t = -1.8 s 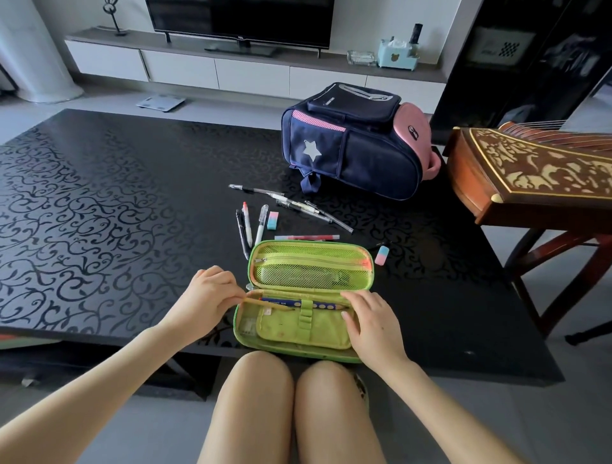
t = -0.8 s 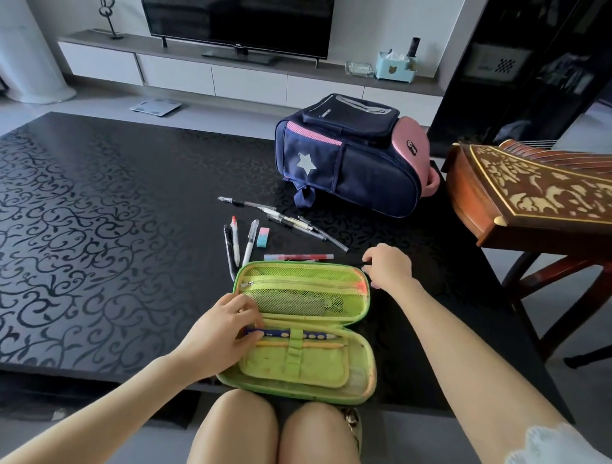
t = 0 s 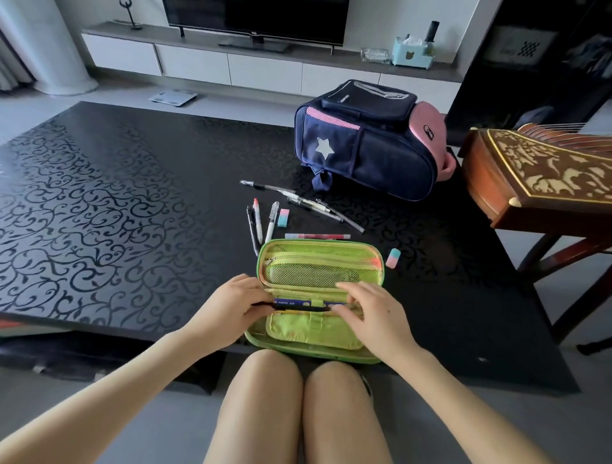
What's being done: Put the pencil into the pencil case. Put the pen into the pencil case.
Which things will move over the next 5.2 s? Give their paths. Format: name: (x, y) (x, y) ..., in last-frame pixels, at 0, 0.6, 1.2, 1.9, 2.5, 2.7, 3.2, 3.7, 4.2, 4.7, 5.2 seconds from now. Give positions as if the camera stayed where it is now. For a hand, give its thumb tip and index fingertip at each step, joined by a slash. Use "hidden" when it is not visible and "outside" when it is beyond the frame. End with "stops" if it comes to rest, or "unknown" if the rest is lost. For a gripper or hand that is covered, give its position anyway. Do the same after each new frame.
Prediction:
black pen: (298, 307) (306, 317) (315, 319) stops
gray pen with black grip: (341, 216) (341, 216) (338, 214) (312, 290) (252, 308) (302, 323) (309, 323) stops
red pen with clear cap: (318, 236) (318, 236) (318, 236) (318, 236) (318, 236) (318, 236) (317, 235) (312, 221) (273, 319) (316, 333) (308, 333)
left hand: (275, 307)/(277, 305) (289, 319)/(282, 319) (267, 235)/(263, 244) (290, 288)/(290, 293) (255, 311)/(260, 309) (293, 322)/(289, 325) (262, 237)/(264, 245) (278, 217)/(279, 215) (250, 316)/(258, 308) (297, 337)/(292, 329) (249, 227)/(240, 239)
right hand: (332, 307)/(334, 287) (351, 320)/(349, 307) (357, 221)/(362, 218) (330, 296)/(332, 292) (351, 314)/(348, 311) (351, 311)/(347, 310) (354, 229)/(349, 231) (340, 218)/(340, 220) (346, 324)/(351, 319) (341, 324)/(347, 320) (324, 229)/(326, 236)

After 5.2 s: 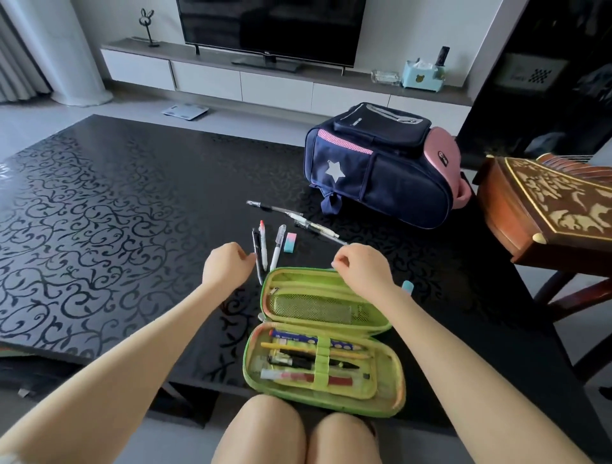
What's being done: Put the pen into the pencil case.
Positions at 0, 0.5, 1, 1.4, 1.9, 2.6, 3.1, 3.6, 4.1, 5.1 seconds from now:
black pen and red-tipped white pen: (261, 250) (251, 250) (257, 259) (316, 364) (320, 386) (314, 383) stops
white pen with gray cap: (278, 247) (277, 244) (300, 219) (358, 302) (336, 346) (319, 367) (328, 355) stops
clear pen with black grip: (274, 209) (274, 209) (274, 209) (274, 209) (274, 209) (274, 209) (274, 209) (280, 204) (282, 203) (298, 345)
white pen and clear black pen: (318, 229) (318, 229) (318, 229) (318, 229) (318, 229) (318, 229) (317, 227) (325, 238) (352, 245) (312, 339)
left hand: (254, 253)/(244, 264) (259, 250)/(255, 245) (253, 263)/(258, 260) (308, 371)/(328, 359) (307, 373)/(311, 370) (304, 357)/(301, 354) (275, 230)/(280, 231) (267, 209)/(272, 201) (270, 208)/(270, 209) (263, 318)/(266, 313)
right hand: (334, 258)/(335, 265) (272, 249)/(287, 240) (303, 233)/(309, 251) (367, 318)/(379, 335) (354, 347)/(359, 351) (344, 348)/(340, 343) (328, 233)/(335, 222) (329, 249)/(343, 247) (362, 256)/(372, 263) (325, 341)/(330, 337)

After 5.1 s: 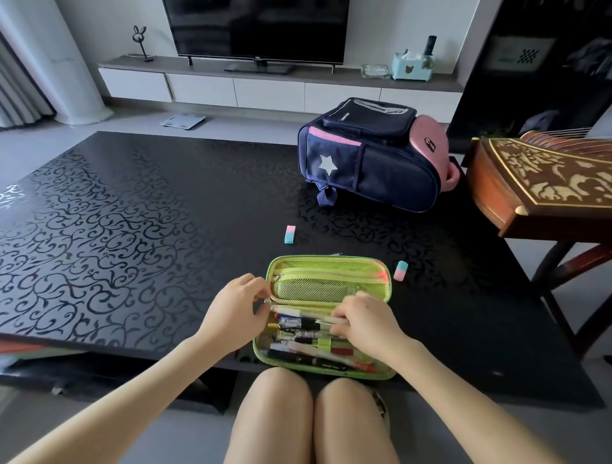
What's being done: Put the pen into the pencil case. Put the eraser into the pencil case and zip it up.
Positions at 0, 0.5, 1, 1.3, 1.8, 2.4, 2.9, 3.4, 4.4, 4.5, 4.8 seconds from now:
green pencil case: (327, 316) (327, 316) (329, 321) (328, 330) (326, 316) stops
white pen and clear black pen: (314, 318) (310, 325) (317, 322) (317, 322) (317, 322) (319, 321) (309, 306) (311, 312) stops
black gel pen with clear cap: (334, 255) (334, 255) (339, 254) (322, 265) (324, 294) (320, 317) (310, 311) stops
pink and blue eraser: (401, 271) (401, 271) (401, 271) (401, 271) (401, 271) (401, 271) (399, 270) (389, 319) (385, 345) stops
pink and blue eraser: (290, 234) (290, 234) (290, 234) (290, 234) (290, 234) (290, 234) (290, 234) (290, 234) (290, 231) (294, 230) (337, 264)
left hand: (268, 302)/(271, 297) (291, 323)/(294, 306) (288, 272)/(290, 260) (276, 307)/(283, 286) (279, 256)/(281, 253) (299, 342)/(291, 328) (292, 305)/(282, 310) (299, 299)/(307, 290) (293, 233)/(285, 236) (296, 226)/(286, 238) (348, 267)/(339, 260)
right hand: (325, 319)/(330, 316) (328, 321)/(320, 305) (360, 239)/(358, 234) (345, 263)/(345, 257) (357, 303)/(357, 301) (342, 329)/(350, 329) (390, 252)/(398, 250) (374, 304)/(375, 305) (345, 240)/(341, 246) (348, 247)/(345, 251) (341, 250)/(342, 252)

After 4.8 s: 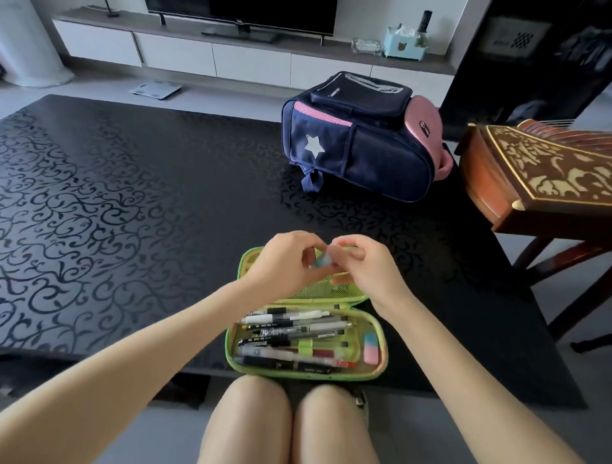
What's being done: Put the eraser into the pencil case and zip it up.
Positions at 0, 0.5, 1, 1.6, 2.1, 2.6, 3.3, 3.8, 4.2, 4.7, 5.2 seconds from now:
green pencil case: (306, 316) (306, 316) (307, 307) (313, 309) (321, 312) (309, 310) (307, 310) (305, 293) (300, 294) (306, 299) (312, 296)
pink and blue eraser: (323, 259) (361, 349) (362, 345) hidden hidden hidden hidden hidden hidden hidden hidden
left hand: (335, 265)/(325, 256) (298, 309)/(318, 311) (257, 260)/(242, 232) (257, 342)/(275, 308) (285, 347)/(309, 282) (243, 276)/(262, 281) (221, 282)/(247, 260) (232, 262)/(249, 264) (211, 304)/(213, 310) (275, 320)/(279, 329) (276, 332)/(309, 257)
right hand: (328, 246)/(329, 247) (357, 333)/(356, 319) (357, 261)/(357, 257) (381, 332)/(368, 300) (350, 363)/(368, 325) (313, 333)/(311, 281) (313, 330)/(313, 280) (308, 310)/(310, 265) (309, 309)/(309, 264) (318, 312)/(312, 281) (286, 314)/(298, 325)

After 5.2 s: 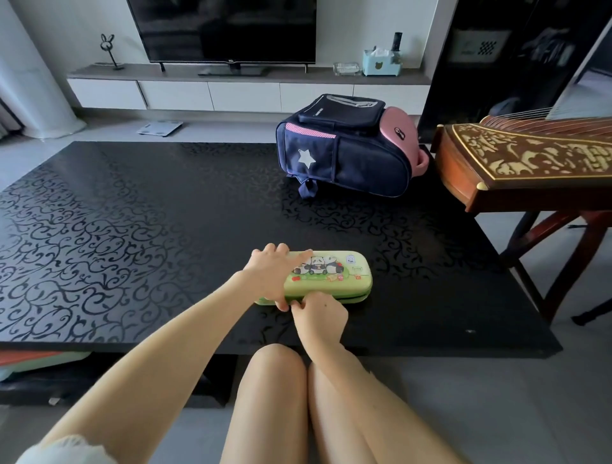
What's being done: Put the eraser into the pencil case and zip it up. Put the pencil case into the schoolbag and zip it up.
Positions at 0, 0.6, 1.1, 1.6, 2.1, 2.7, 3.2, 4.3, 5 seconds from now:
green pencil case: (315, 276) (304, 294) (313, 287) (442, 260) (453, 261) stops
navy and pink schoolbag: (349, 145) (349, 145) (349, 145) (349, 145) (349, 140) (331, 169) (305, 210) (312, 258) (310, 256)
left hand: (288, 310)/(310, 246) (278, 322)/(299, 263) (288, 308)/(315, 258) (320, 221)/(325, 208) (330, 182)/(336, 179) (284, 172)/(282, 174) (262, 216)/(265, 182) (296, 225)/(286, 236) (259, 249)/(260, 254)
right hand: (295, 295)/(306, 304) (371, 285)/(375, 288) (326, 318)/(320, 263) (433, 279)/(468, 248) (407, 172)/(419, 164) (296, 194)/(308, 195) (349, 205)/(363, 190) (347, 260)/(344, 258) (343, 231)/(350, 215)

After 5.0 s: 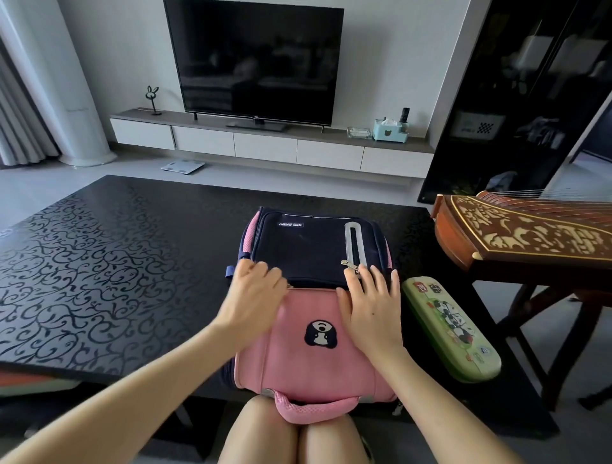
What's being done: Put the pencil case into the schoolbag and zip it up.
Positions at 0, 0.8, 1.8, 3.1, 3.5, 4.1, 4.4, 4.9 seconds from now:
green pencil case: (450, 326) (447, 322) (352, 280) (354, 263) (357, 260) (333, 264) (333, 264) hidden
navy and pink schoolbag: (312, 306) (313, 308) (319, 320) (320, 303) (324, 304) (322, 304) stops
left hand: (265, 296)/(265, 301) (303, 292)/(300, 270) (315, 222)/(309, 230) (351, 243)/(346, 254) (358, 234)/(353, 245) (288, 222)/(298, 215) (239, 263)/(251, 243) (216, 281)/(226, 279)
right hand: (344, 287)/(352, 272) (424, 305)/(440, 292) (372, 328)/(370, 266) (356, 269)/(371, 264) (350, 252)/(369, 259) (367, 275)/(375, 261) (322, 280)/(350, 252) (295, 283)/(292, 264)

